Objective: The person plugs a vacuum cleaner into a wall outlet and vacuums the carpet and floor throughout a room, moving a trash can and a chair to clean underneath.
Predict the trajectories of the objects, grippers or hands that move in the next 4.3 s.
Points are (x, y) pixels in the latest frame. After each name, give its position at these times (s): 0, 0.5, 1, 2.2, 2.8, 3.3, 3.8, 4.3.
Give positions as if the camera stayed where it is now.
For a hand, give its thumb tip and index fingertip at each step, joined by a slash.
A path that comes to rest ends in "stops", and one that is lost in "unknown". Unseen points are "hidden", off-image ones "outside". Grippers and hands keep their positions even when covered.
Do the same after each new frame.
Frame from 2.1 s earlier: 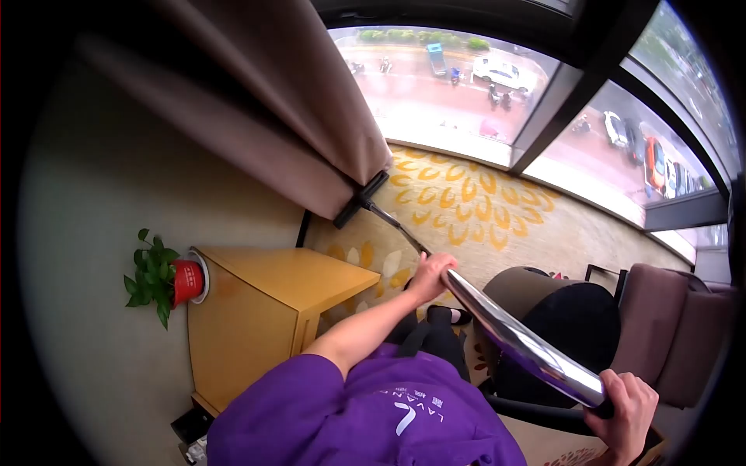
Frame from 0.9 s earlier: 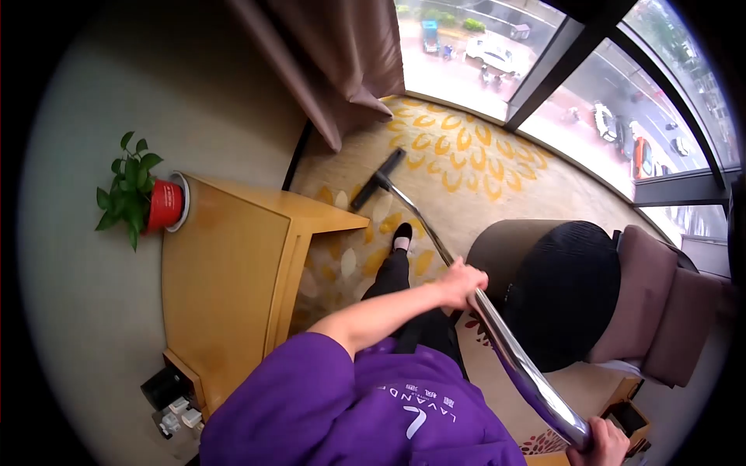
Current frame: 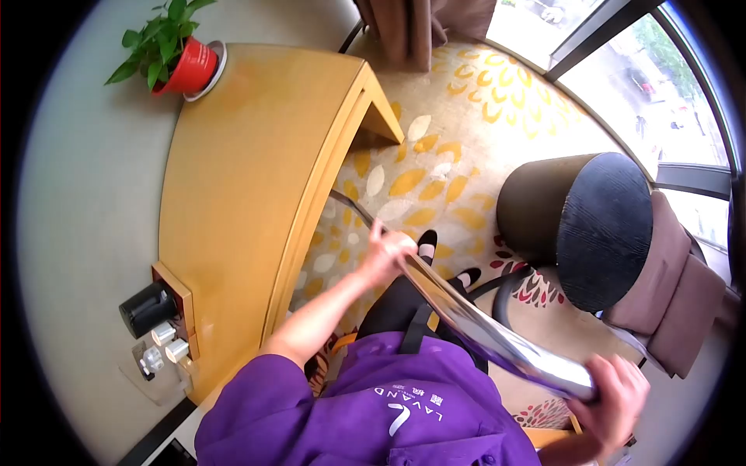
chrome vacuum wand with floor head: (422, 277) (452, 321) (508, 393) (493, 429) outside (549, 458) outside outside
left hand: (409, 257)/(408, 254) (441, 304)/(442, 295) (527, 408)/(532, 396) (490, 446)/(493, 440) outside (539, 445)/(542, 445) outside (540, 461)/(536, 462)
right hand: (571, 389)/(588, 365) (548, 418)/(555, 408) outside outside outside outside outside outside

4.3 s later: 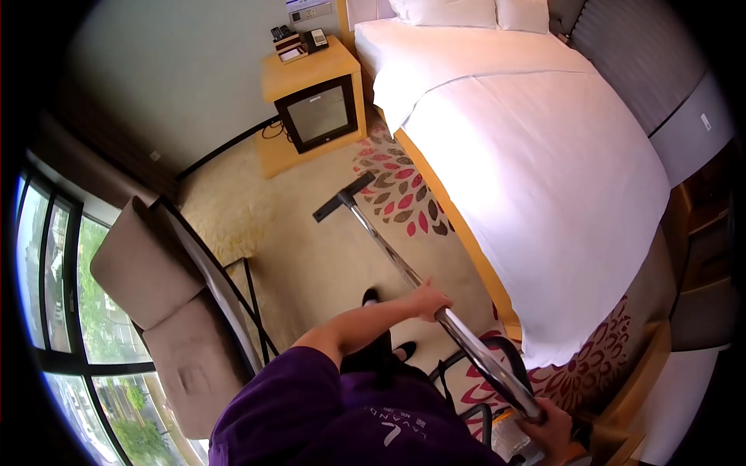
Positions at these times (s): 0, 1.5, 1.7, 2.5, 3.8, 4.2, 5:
chrome vacuum wand with floor head: (443, 315) hidden (346, 246) (280, 190) (197, 139) (167, 182) (189, 172)

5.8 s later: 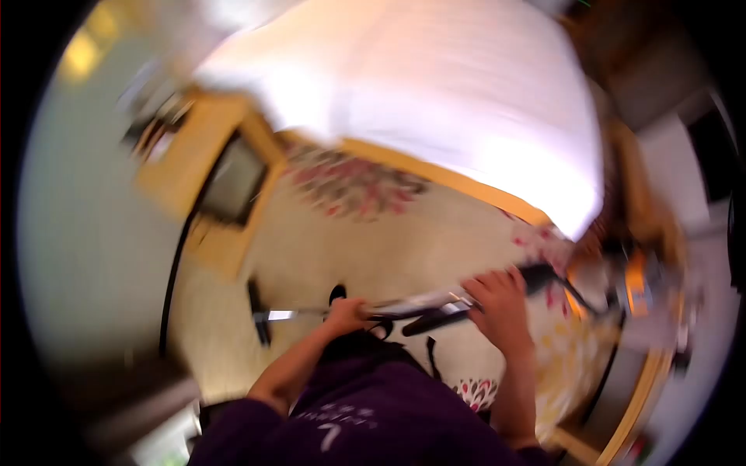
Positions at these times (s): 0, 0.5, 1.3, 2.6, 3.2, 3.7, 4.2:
chrome vacuum wand with floor head: (379, 310) (437, 233) (550, 283) (611, 288) (611, 238) (629, 212) (630, 174)
orange and grey vacuum canister: (618, 285) (618, 285) (618, 285) (614, 238) (617, 189) (616, 147) (605, 120)
left hand: (371, 323)/(365, 307) (425, 266)/(416, 259) (550, 312)/(545, 301) (610, 288)/(605, 277) (612, 239)/(605, 230) (624, 204)/(622, 204) (630, 175)/(626, 171)
right hand: (473, 307)/(469, 289) (564, 360)/(564, 356) (656, 302)/(658, 299) (654, 218)/(656, 212) (649, 181)/(651, 175) (643, 138)/(643, 135) (646, 123)/(640, 122)

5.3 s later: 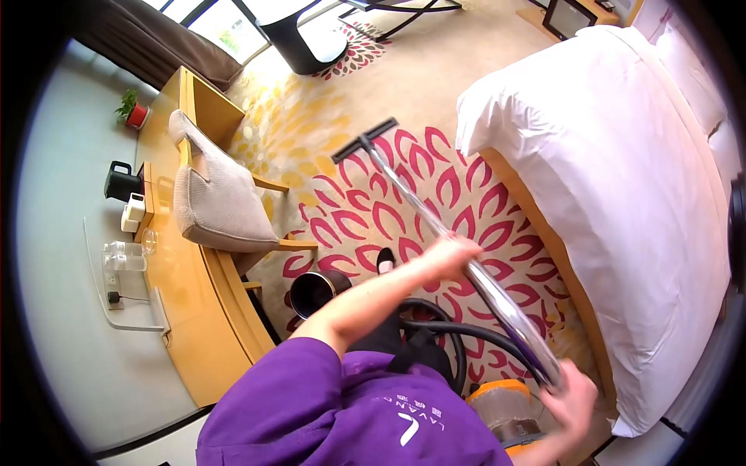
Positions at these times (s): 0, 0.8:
chrome vacuum wand with floor head: (466, 263) (432, 195)
left hand: (462, 273)/(472, 261) (357, 146)/(349, 109)
right hand: (544, 388)/(553, 368) (717, 220)/(710, 168)

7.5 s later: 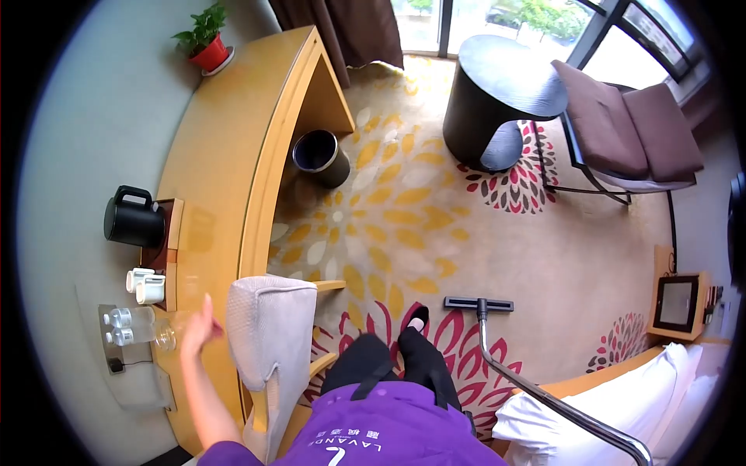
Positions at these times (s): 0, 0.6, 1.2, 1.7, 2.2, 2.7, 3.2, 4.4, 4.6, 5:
chrome vacuum wand with floor head: (542, 396) (515, 438) outside outside outside (339, 447) (429, 457) hidden hidden outside
upholstered wooden chair: (274, 349) (281, 383) (371, 395) (383, 306) stops
left hand: (208, 299)/(217, 325) (284, 409)/(279, 409) outside outside unknown

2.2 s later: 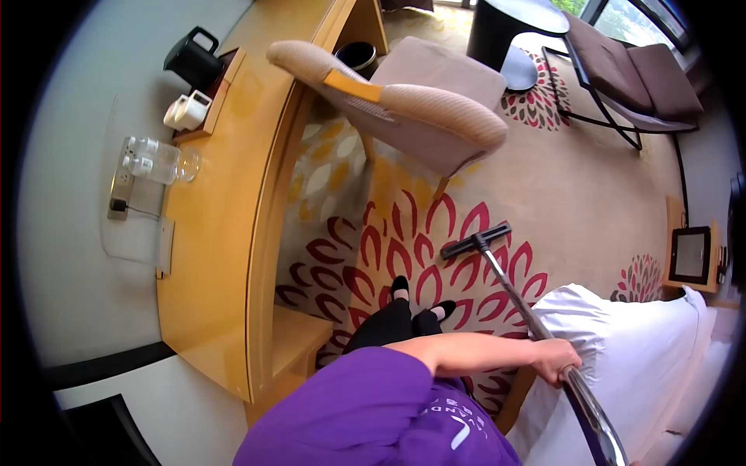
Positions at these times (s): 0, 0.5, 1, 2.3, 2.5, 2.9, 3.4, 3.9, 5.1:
chrome vacuum wand with floor head: (486, 313) (368, 249) (475, 298) hidden hidden (396, 329) (494, 331) (494, 330) hidden

